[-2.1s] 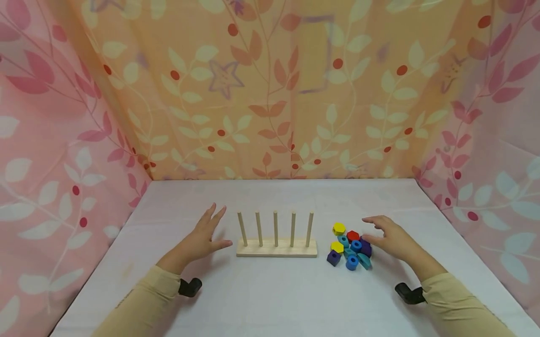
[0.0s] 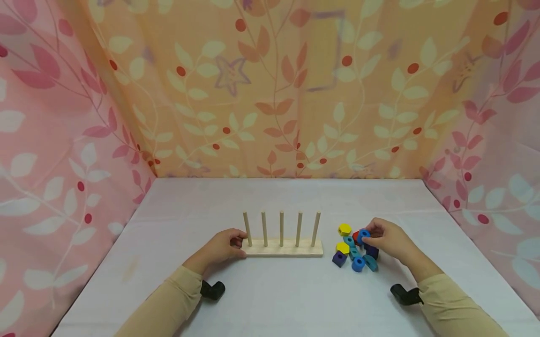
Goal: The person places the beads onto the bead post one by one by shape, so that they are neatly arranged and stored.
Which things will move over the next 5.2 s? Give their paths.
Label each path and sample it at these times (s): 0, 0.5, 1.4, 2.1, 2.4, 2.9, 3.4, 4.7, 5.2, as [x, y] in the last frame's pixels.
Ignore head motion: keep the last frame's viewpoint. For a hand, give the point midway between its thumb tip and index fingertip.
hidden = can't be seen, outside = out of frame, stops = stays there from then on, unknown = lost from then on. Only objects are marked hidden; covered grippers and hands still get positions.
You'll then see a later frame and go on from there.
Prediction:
blue cylindrical bead: [364, 237] [354, 221] [298, 199] [250, 209] [247, 209] [246, 207] [245, 214] [250, 242] [250, 243]
right hand: [362, 237] [353, 220] [297, 199] [247, 210] [243, 209] [241, 207] [246, 211] [249, 238] [259, 235]

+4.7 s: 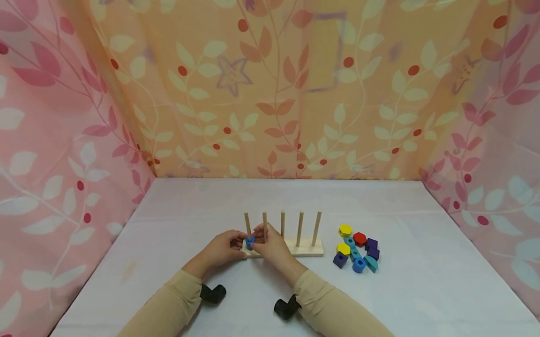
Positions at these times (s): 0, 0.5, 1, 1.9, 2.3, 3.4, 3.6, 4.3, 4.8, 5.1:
blue cylindrical bead: [359, 266] [359, 266] [359, 266] [359, 266] [359, 266] [350, 259] [347, 246] [307, 205] [264, 208] [250, 210]
right hand: [250, 239] [260, 236] [281, 238] [350, 247] [354, 264] [348, 262] [345, 250] [304, 208] [261, 211] [246, 212]

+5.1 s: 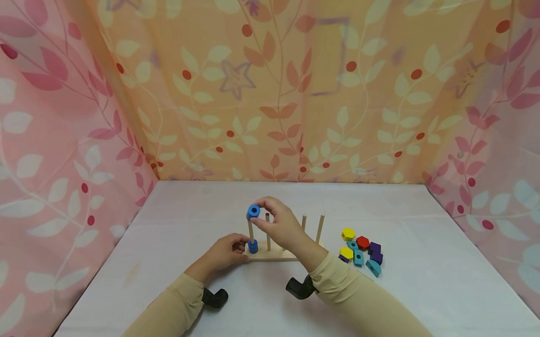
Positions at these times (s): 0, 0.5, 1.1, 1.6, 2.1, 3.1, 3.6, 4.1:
blue cylindrical bead: [253, 213] [251, 213] [250, 221] [251, 235] [252, 240] stops
right hand: [249, 215] [246, 214] [251, 215] [250, 235] [251, 241] [270, 242] [297, 244] [346, 242]

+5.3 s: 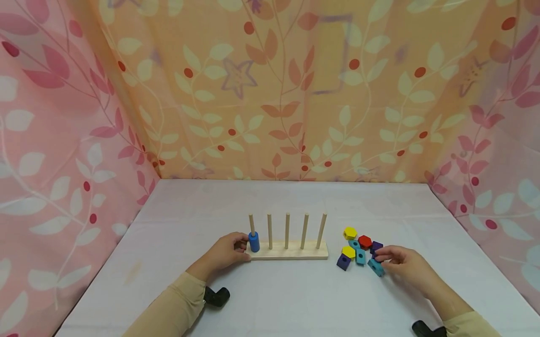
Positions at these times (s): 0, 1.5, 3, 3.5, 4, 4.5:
teal half-round bead: [376, 268] [370, 269] [271, 211] [269, 211] [269, 216] [269, 228]
right hand: [378, 261] [369, 273] [270, 211] [266, 214] [269, 214] [270, 229]

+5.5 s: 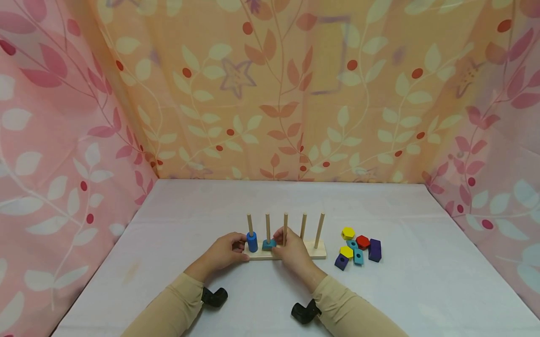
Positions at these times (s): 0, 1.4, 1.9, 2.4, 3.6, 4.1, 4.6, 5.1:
teal half-round bead: [358, 256] [358, 256] [358, 256] [358, 256] [359, 257] [361, 263] [358, 241] [328, 207]
right hand: [272, 245] [292, 239] [344, 238] [358, 255] [356, 262] [360, 267] [356, 244] [330, 211]

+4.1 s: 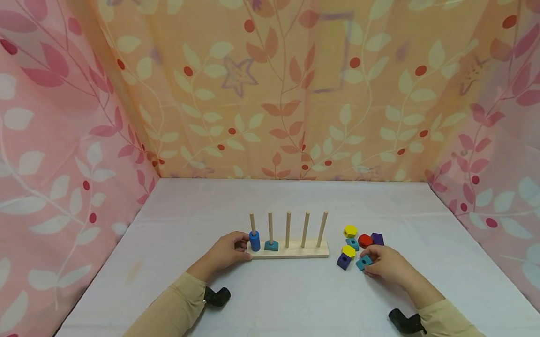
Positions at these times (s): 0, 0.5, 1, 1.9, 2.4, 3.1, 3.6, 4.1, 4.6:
teal half-round bead: [364, 262] [362, 240] [332, 207] [272, 211] [269, 208] [270, 214] [270, 227] [271, 237] [271, 241]
right hand: [363, 266] [359, 243] [333, 210] [272, 212] [269, 209] [273, 211] [272, 229] [273, 238] [274, 240]

